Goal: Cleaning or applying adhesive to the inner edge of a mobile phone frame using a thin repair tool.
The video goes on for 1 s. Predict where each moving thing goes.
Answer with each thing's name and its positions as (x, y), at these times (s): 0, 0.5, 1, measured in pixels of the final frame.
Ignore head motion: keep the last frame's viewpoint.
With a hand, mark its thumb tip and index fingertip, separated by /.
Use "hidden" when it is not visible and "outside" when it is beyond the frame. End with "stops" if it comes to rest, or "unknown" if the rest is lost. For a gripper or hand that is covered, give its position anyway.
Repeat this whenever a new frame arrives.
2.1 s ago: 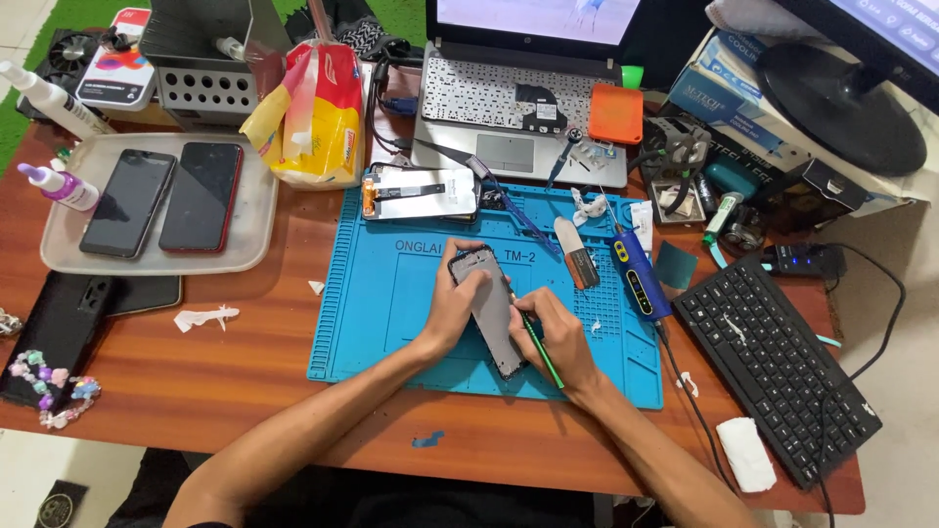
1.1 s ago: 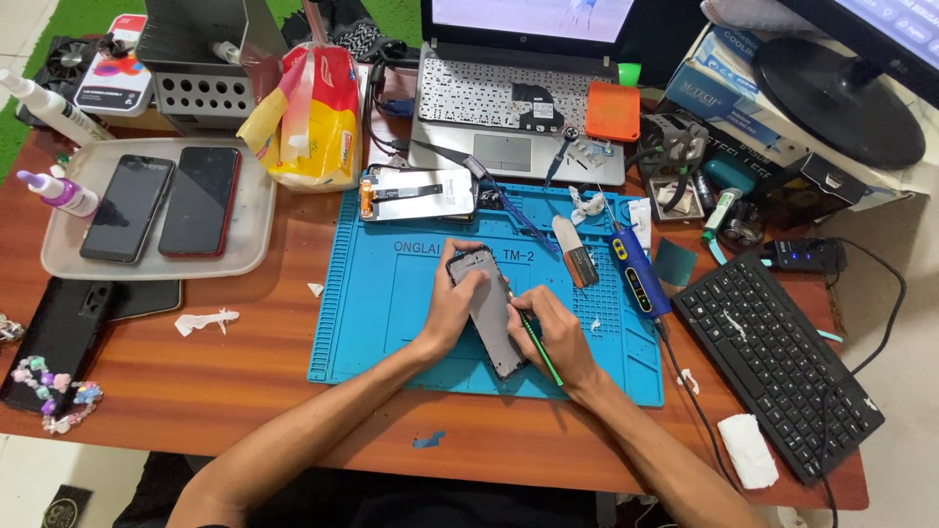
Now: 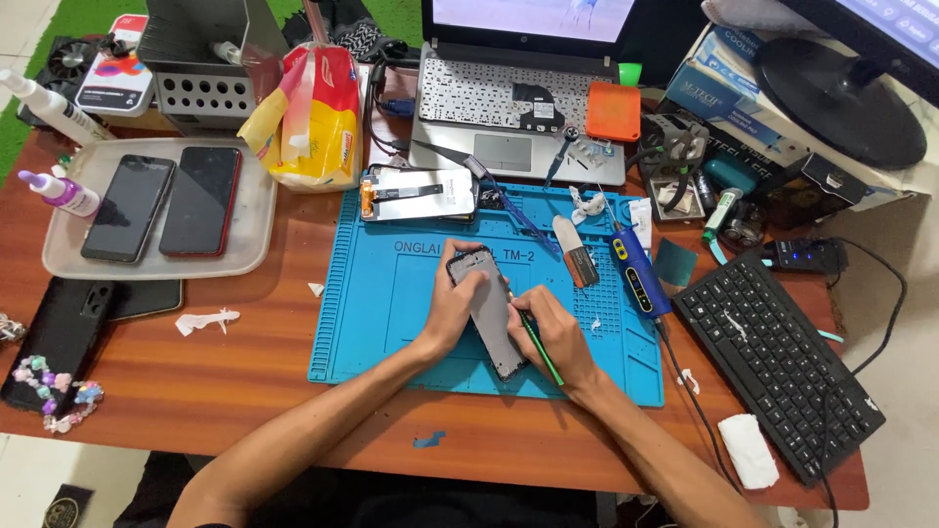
left hand: (492, 271)/(493, 251) (483, 274)/(484, 258) (479, 271)/(474, 260)

